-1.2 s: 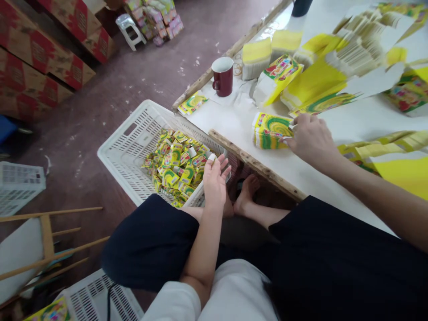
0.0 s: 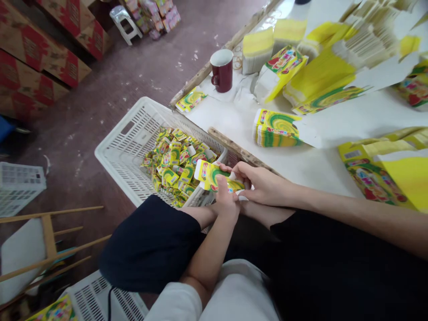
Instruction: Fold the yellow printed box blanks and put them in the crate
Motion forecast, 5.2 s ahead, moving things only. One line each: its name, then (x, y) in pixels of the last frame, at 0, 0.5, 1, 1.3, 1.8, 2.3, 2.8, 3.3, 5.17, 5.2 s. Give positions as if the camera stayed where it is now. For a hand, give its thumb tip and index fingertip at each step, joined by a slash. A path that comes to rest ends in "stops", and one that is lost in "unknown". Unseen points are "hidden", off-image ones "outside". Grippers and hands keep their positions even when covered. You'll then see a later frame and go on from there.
yellow printed box blank: (218, 177) (215, 174) (228, 169) (237, 155) (246, 171) (241, 173) (249, 171) hidden hidden hidden
yellow printed box blank: (281, 125) (281, 125) (281, 125) (281, 125) (281, 125) (281, 125) (281, 125) (278, 124) (236, 162) (237, 159)
left hand: (214, 170)/(226, 162) (218, 172)/(236, 156) unknown
right hand: (235, 196)/(239, 182) (236, 197)/(242, 181) (243, 178)/(242, 173) (267, 152)/(259, 159) (250, 167)/(244, 142) (255, 172)/(228, 165) (259, 177)/(249, 171) (285, 131)/(299, 127) (260, 160)/(252, 163) (262, 157)/(253, 161)

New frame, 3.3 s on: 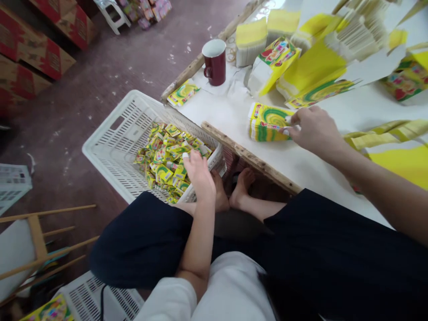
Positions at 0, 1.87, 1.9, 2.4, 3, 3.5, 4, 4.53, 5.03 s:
yellow printed box blank: (272, 118) (228, 155) (229, 152) (236, 166) (241, 171) (234, 163) (239, 161) hidden hidden
yellow printed box blank: hidden (273, 118) (273, 118) (273, 118) (273, 118) (273, 118) (273, 118) (273, 118) (206, 167)
left hand: (192, 152)/(186, 149) (214, 159)/(213, 155) (211, 160)/(207, 153) (255, 177)/(228, 154) (251, 183)/(235, 156) (244, 173)/(229, 154) (240, 168)/(212, 149) (206, 151)/(191, 149) (192, 164)/(211, 155)
right hand: (278, 126)/(292, 121) (253, 154)/(245, 158) (255, 151)/(246, 155) (244, 161)/(238, 130) (238, 170)/(234, 178) (246, 169)/(225, 154) (250, 167)/(239, 145) (276, 129)/(294, 123) (236, 181)/(232, 170)

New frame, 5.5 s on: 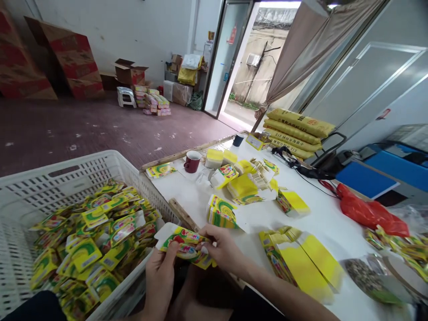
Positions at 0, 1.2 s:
yellow printed box blank: (185, 244) (179, 252)
left hand: (175, 240)/(174, 232) (196, 256)/(187, 238)
right hand: (201, 245)/(198, 243) (188, 270)/(168, 267)

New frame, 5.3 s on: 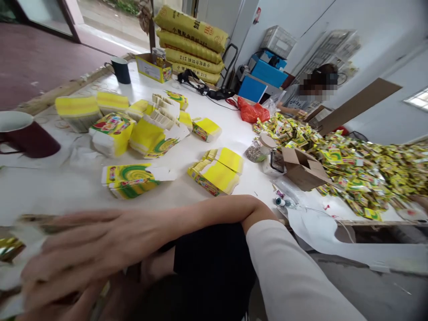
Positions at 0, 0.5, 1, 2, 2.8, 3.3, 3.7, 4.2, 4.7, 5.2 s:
yellow printed box blank: (17, 250) (60, 278) (87, 271) hidden hidden hidden hidden hidden hidden hidden
yellow printed box blank: (134, 175) (134, 175) (134, 175) (133, 177) outside (39, 281) (86, 234) (80, 262) (102, 264) (91, 255)
right hand: (92, 272)/(41, 278) (31, 297)/(41, 263) (98, 264)/(49, 287) (151, 179)/(153, 174) (93, 295)/(78, 296) (84, 274)/(86, 253) (105, 227)/(105, 231) (81, 244)/(68, 255) (75, 278)/(56, 266) (106, 246)/(61, 239)

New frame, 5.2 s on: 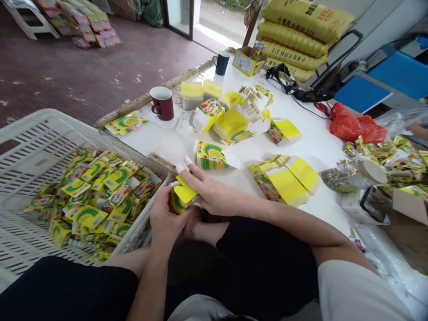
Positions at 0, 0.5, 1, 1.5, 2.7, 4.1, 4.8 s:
yellow printed box blank: (183, 193) (188, 195) (160, 183) (185, 194) (104, 193) hidden hidden
yellow printed box blank: (213, 152) (213, 152) (213, 152) (213, 152) (212, 152) (154, 219) (192, 196)
left hand: (190, 200)/(176, 187) (196, 203)/(182, 188) (175, 193)/(151, 185) (192, 203)/(177, 187) (159, 190)/(129, 172) (127, 243)/(170, 193) (189, 213)/(167, 187)
right hand: (194, 193)/(176, 175) (201, 202)/(190, 196) (203, 172)/(203, 153) (199, 196)/(189, 193) (221, 165)/(225, 157) (173, 253)/(171, 218) (191, 201)/(193, 207)

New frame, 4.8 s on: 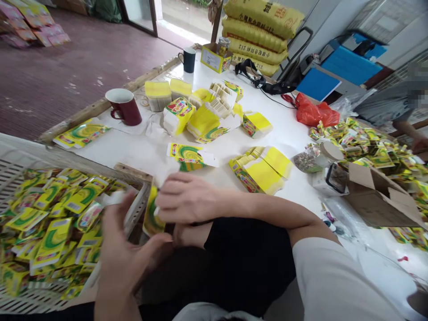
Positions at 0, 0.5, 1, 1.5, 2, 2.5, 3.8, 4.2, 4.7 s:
yellow printed box blank: (154, 210) (150, 210) (149, 219) (156, 209) (157, 210) hidden hidden hidden hidden
yellow printed box blank: (189, 153) (189, 153) (189, 153) (189, 153) (189, 153) (185, 156) (121, 239) (97, 252) (91, 246)
left hand: (165, 224)/(136, 201) (175, 213)/(140, 199) (173, 215)/(144, 199) (169, 215)/(146, 198) (169, 214)/(144, 197) (56, 227)/(103, 207) unknown
right hand: (162, 213)/(168, 218) (159, 199)/(153, 205) (162, 215)/(137, 217) (172, 206)/(160, 205) (169, 210)/(157, 203) (195, 163)/(197, 156) (161, 230)/(159, 219) (150, 256)/(150, 229) (153, 244)/(146, 213)

